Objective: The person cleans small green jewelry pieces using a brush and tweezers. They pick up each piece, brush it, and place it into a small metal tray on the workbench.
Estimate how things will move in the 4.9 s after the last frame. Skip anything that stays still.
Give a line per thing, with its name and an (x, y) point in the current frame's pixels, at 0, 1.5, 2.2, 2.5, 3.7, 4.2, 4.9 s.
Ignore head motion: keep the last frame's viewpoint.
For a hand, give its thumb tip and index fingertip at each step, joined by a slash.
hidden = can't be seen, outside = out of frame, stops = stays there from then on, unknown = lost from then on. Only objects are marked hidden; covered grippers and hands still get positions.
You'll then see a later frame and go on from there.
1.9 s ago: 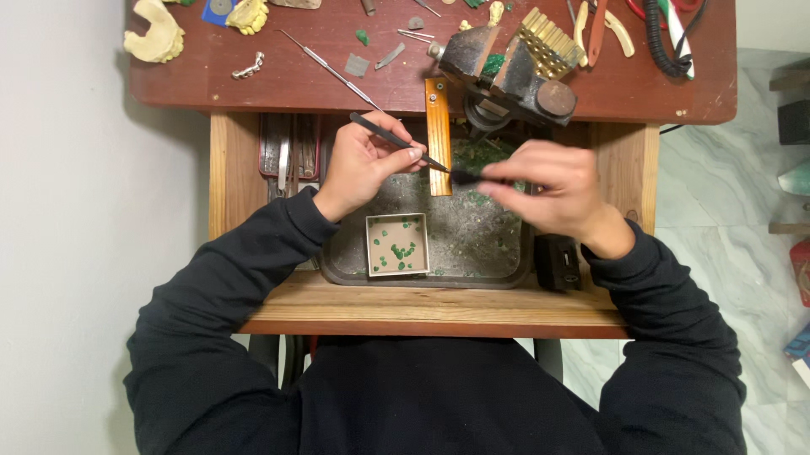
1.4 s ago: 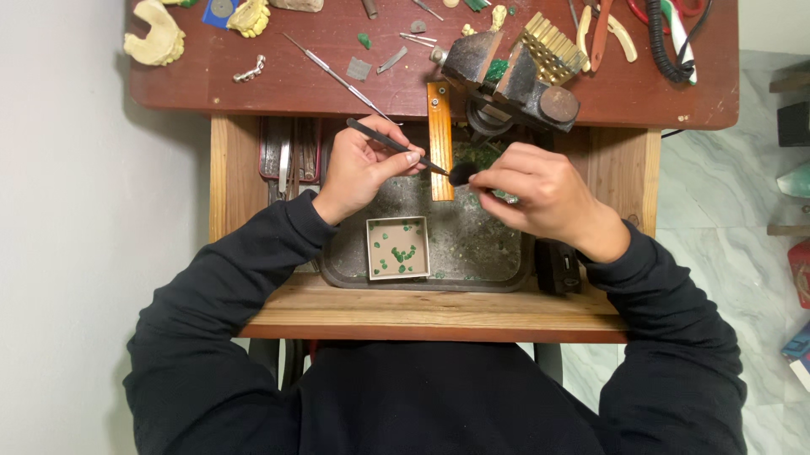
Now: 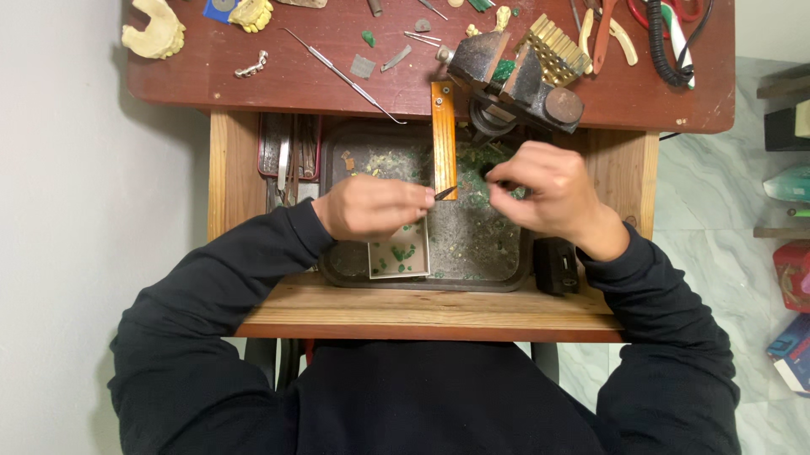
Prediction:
black tweezers: (437, 196) (375, 234) (363, 161) (382, 165) (387, 179) (388, 179) (383, 169)
soft black brush: (495, 177) (481, 189) stops
left hand: (410, 214)/(418, 218) (381, 237)/(383, 241) (384, 175)/(385, 162) (396, 174)/(397, 163) (398, 183)/(401, 181) (398, 181)/(400, 180) (393, 170)/(393, 167)

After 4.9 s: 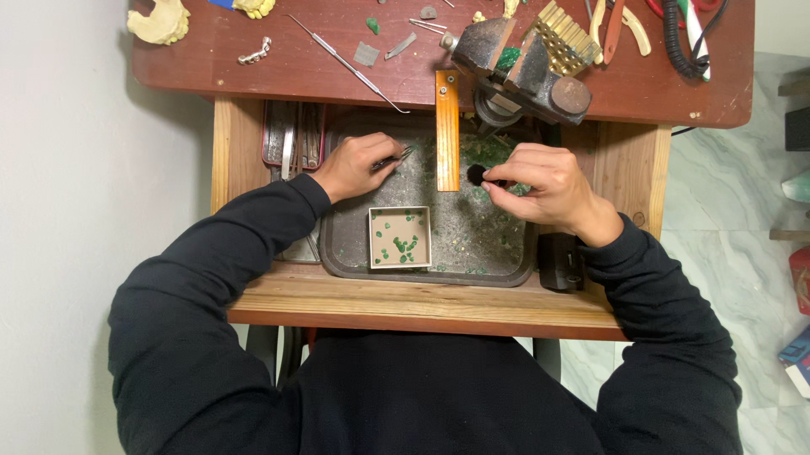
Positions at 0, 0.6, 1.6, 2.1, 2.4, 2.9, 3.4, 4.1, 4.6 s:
black tweezers: (387, 161) (377, 137) (364, 126) (361, 124) (356, 141) (433, 176) (433, 176) (435, 188) (436, 189)
soft black brush: (486, 177) (485, 177) (485, 177) (486, 178) (491, 174) (493, 173) (492, 173) (490, 159) (482, 159)
small green jewelry piece: hidden hidden hidden hidden (414, 157) (448, 158) (449, 157) (451, 169) (454, 172)
left hand: (398, 161)/(398, 159) (392, 144)/(389, 136) (390, 130)/(378, 123) (385, 129)/(375, 121) (382, 147)/(368, 137) (426, 205)/(424, 203) (422, 209)/(421, 203) (420, 225)/(417, 218) (416, 233)/(415, 222)
right hand: (485, 179)/(485, 180) (486, 179)/(485, 180) (485, 178)/(485, 179) (484, 179)/(485, 180) (492, 176)/(493, 177) (493, 176)/(494, 176) (493, 176)/(493, 175) (504, 161)/(499, 154) (489, 170)/(483, 165)

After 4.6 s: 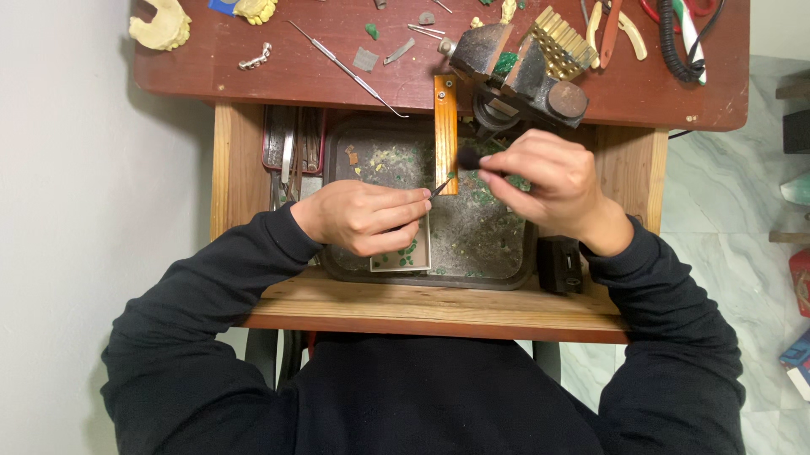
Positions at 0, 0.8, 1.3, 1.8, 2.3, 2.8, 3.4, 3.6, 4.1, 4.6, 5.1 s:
black tweezers: (434, 192) (433, 192) (388, 167) (386, 163) (389, 164) (388, 162) (387, 163) (387, 162) (438, 196) (438, 196) (409, 230)
soft black brush: (480, 162) (481, 165) (470, 174) (465, 181) (478, 185) (467, 175) (472, 174) (483, 177) (470, 171) (468, 181) (492, 175)
left hand: (415, 235)/(414, 225) (413, 238)/(414, 228) (409, 167)/(395, 161) (403, 163)/(391, 156) (404, 164)/(392, 157) (402, 163)/(390, 156) (403, 164)/(391, 156) (405, 164)/(390, 156) (423, 254)/(422, 237) (422, 258)/(420, 237) (392, 241)/(396, 242)
right hand: (487, 173)/(481, 168) (477, 169)/(473, 166) (474, 181)/(471, 181) (475, 187)/(466, 187) (479, 188)/(475, 190) (476, 181)/(469, 182) (477, 182)/(471, 178) (486, 178)/(481, 176) (474, 177)/(470, 173) (472, 186)/(468, 185) (487, 177)/(489, 180)

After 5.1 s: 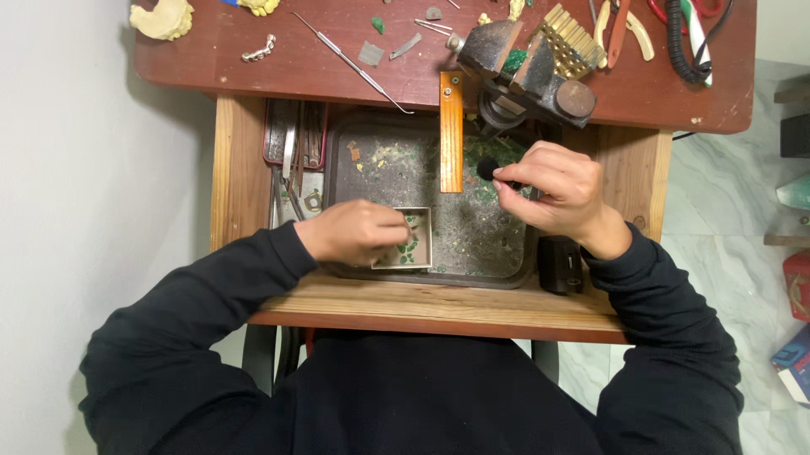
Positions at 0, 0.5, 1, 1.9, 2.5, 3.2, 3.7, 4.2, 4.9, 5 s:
black tweezers: (411, 227) (373, 154) (374, 152) (394, 165) (404, 157) (393, 180) (389, 184) (389, 183) (395, 178) (397, 181)
left hand: (393, 238)/(398, 239) (386, 172)/(387, 152) (384, 166)/(378, 149) (400, 170)/(393, 166) (397, 167)/(388, 168) (389, 187)/(382, 184) (383, 189)/(379, 187) (384, 189)/(382, 185) (389, 192)/(385, 191) (389, 200)/(386, 198)

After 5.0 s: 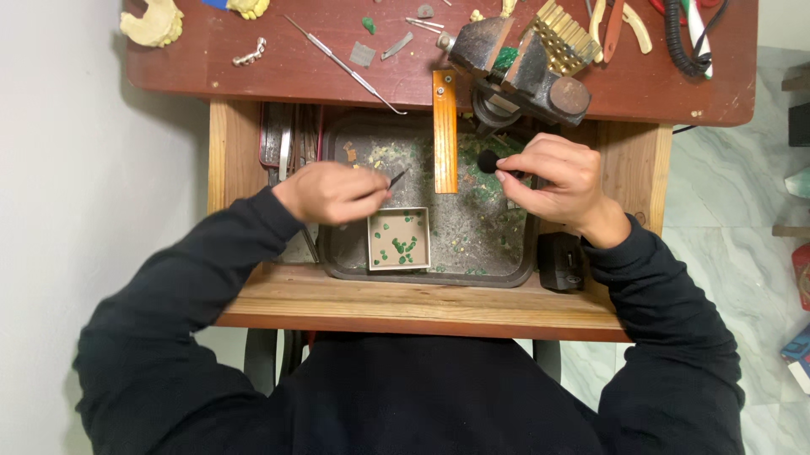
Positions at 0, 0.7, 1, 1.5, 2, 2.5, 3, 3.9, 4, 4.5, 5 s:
black tweezers: (392, 182) (428, 199) (431, 197) (433, 196) (433, 195) (432, 195) (430, 194) (394, 159) (393, 158) (427, 171) (416, 191)
soft black brush: (499, 166) (474, 169) (486, 190) (485, 166) (475, 173) (468, 182) (482, 187) (478, 178) (470, 180) (492, 166) (493, 167)
small green jewelry piece: (409, 169) (438, 176) (456, 180) (457, 179) (458, 179) (458, 179) (458, 180) (457, 174) (457, 172) (453, 162) (448, 163)
left hand: (384, 201)/(381, 199) (408, 231)/(413, 223) (411, 230)/(415, 223) (415, 228)/(417, 222) (414, 228)/(417, 220) (416, 218)/(417, 214) (416, 206)/(417, 208) (419, 162)/(409, 157) (418, 161)/(408, 156) (416, 184)/(415, 190) (404, 208)/(408, 205)
right hand: (498, 166)/(498, 167) (484, 179)/(478, 180) (483, 189)/(480, 191) (483, 172)/(479, 170) (479, 182)/(473, 177) (474, 191)/(468, 188) (479, 188)/(473, 188) (479, 185)/(475, 184) (476, 186)/(469, 184) (484, 169)/(483, 168) (488, 167)/(486, 168)

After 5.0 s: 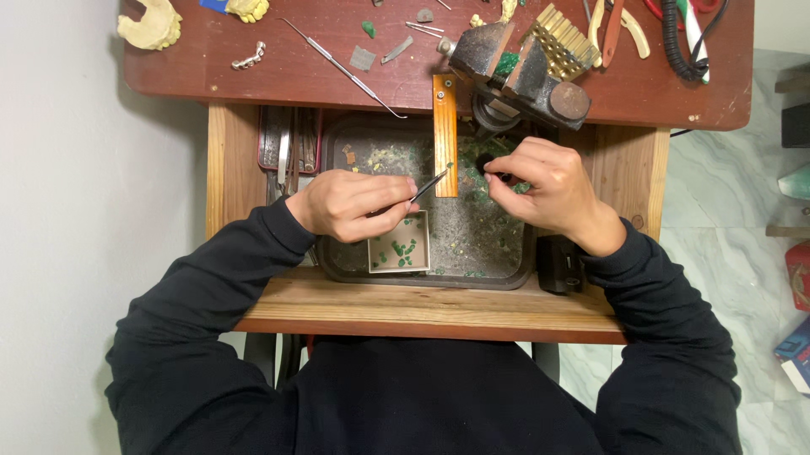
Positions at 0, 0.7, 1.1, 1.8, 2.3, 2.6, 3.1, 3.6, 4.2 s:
soft black brush: (494, 169) (493, 170) (495, 168) (489, 165) (478, 181) (468, 182) (477, 179) (475, 172) (474, 180)
left hand: (405, 211)/(409, 208) (403, 204)/(407, 201) (407, 207)/(411, 203) (413, 231)/(412, 221) (414, 232)/(413, 220) (414, 231)/(413, 221) (414, 228)/(414, 218) stops
right hand: (488, 170)/(487, 171) (490, 169)/(488, 172) (491, 166)/(489, 168) (486, 176)/(483, 173) (475, 193)/(473, 191) (469, 192)/(467, 193) (474, 185)/(471, 184) (482, 176)/(473, 168) (472, 189)/(475, 177)

